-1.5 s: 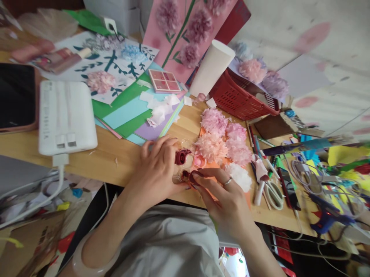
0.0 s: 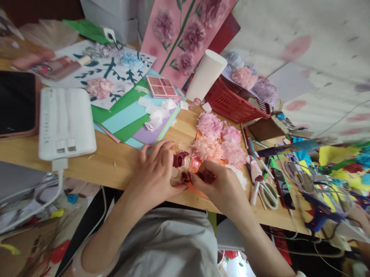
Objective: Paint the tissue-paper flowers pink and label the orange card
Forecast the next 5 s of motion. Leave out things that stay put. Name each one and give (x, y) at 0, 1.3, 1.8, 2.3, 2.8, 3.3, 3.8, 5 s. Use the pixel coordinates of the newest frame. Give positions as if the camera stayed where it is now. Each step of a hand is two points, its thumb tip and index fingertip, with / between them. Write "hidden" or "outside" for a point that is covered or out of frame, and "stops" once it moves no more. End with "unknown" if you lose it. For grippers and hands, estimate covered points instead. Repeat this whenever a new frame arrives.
maroon lip tint bottle: (178, 161) (172, 163) (185, 164) (193, 178) (197, 182) (195, 181) (196, 183) (211, 226)
maroon applicator cap: (205, 177) (223, 174) (235, 179) (237, 185) (229, 188) (227, 187) (229, 192) (222, 224)
left hand: (181, 178)/(179, 152) (182, 177)/(179, 159) (189, 171)/(194, 162) (202, 196)/(202, 170) (205, 199)/(205, 173) (205, 196)/(202, 172) (204, 193)/(199, 175) (209, 227)/(220, 215)
right hand: (194, 175)/(202, 182) (221, 184)/(229, 174) (231, 189)/(243, 180) (233, 191)/(242, 178) (228, 191)/(230, 183) (222, 193)/(230, 183) (221, 205)/(234, 188) (225, 210)/(217, 224)

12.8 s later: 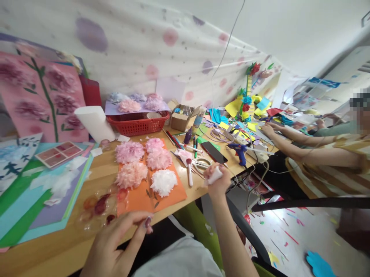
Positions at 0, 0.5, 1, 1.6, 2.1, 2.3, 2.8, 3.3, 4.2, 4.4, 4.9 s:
small white squeeze bottle: (215, 176) (203, 198) (186, 210) (167, 209) (130, 188) (116, 188) (112, 190) (90, 219) (164, 194) (174, 191) (220, 189)
small translucent bottle cap: (201, 186) (190, 204) (168, 221) (113, 241) hidden hidden hidden (83, 241) (143, 214) (155, 208) (207, 188)
left hand: (147, 221)/(148, 222) (194, 210)/(190, 210) (164, 218)/(166, 252) (101, 233)/(107, 273) (25, 273)/outside (34, 266)/(61, 269) (44, 258)/(62, 262) (74, 253)/(82, 242) (139, 219)/(146, 221) (156, 214)/(158, 205) (163, 211)/(165, 221)
right hand: (226, 166)/(220, 176) (205, 176)/(209, 185) (194, 192)/(182, 202) (175, 191)/(169, 201) (146, 157)/(128, 185) (133, 155)/(110, 186) (125, 156)/(107, 186) (106, 178)/(94, 210) (175, 167)/(171, 181) (186, 166)/(183, 178) (219, 171)/(217, 180)

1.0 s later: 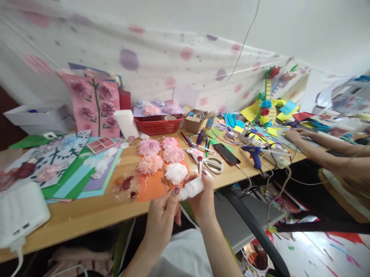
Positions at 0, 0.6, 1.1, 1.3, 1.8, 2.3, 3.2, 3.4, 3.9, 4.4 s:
small white squeeze bottle: (194, 188) (178, 187) (150, 169) (141, 167) (138, 169) (129, 172) (176, 174) (184, 174) (225, 177) hidden
small translucent bottle cap: (179, 195) (137, 203) hidden hidden hidden (118, 200) (159, 187) (169, 185) (214, 176) hidden
left hand: (175, 191)/(176, 219) (130, 195)/(132, 225) (85, 212)/(98, 225) (89, 210)/(101, 221) (93, 208)/(102, 216) (112, 206)/(117, 201) (157, 189)/(161, 193) (169, 189)/(171, 184) (175, 195)/(176, 204) (176, 197)/(177, 206)
right hand: (201, 173)/(191, 183) (185, 172)/(180, 182) (164, 147)/(149, 165) (154, 144)/(137, 165) (148, 145)/(135, 166) (140, 148)/(133, 166) (186, 153)/(182, 165) (195, 154)/(193, 165) (225, 162)/(223, 170) unknown

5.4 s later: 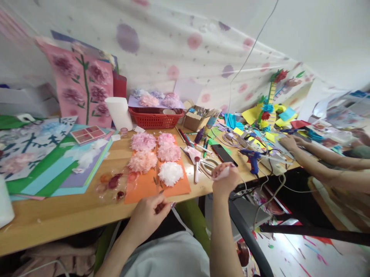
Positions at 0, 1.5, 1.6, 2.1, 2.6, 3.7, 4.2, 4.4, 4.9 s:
small white squeeze bottle: hidden (160, 169) (146, 170) (130, 172) (130, 173) (127, 173) stops
left hand: (170, 201)/(163, 214) (49, 198)/(64, 220) (49, 197)/(60, 220) (49, 197)/(65, 219) (51, 198)/(65, 220) (53, 197)/(66, 220) (60, 194)/(68, 219) (59, 195)/(68, 219) (56, 195)/(70, 216)

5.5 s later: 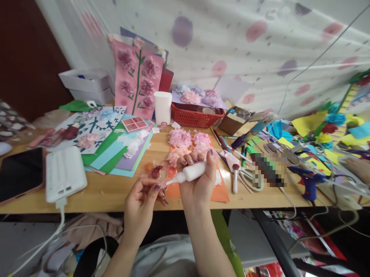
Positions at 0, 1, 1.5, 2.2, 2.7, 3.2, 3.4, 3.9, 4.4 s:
small white squeeze bottle: (193, 172) (193, 215) (195, 220) (156, 142) stops
small translucent bottle cap: (162, 185) (194, 207) (187, 187) (156, 129) stops
thin blue paintbrush: hidden hidden hidden hidden hidden (233, 142) (217, 166) (191, 180) (188, 179)
left hand: (161, 183)/(157, 187) (203, 204)/(188, 179) (193, 188)/(188, 191) (160, 129)/(153, 127) (159, 133)/(157, 131) (161, 186)/(148, 158) (165, 196)/(149, 160) (168, 193)/(150, 160) (167, 189)/(150, 160)
right hand: (209, 150)/(203, 162) (212, 198)/(193, 231) (222, 212)/(198, 246) (230, 160)/(226, 161) (228, 159)/(229, 160) (231, 147)/(229, 149) (218, 162)/(218, 164) (190, 179)/(183, 184) (186, 177)/(180, 183)

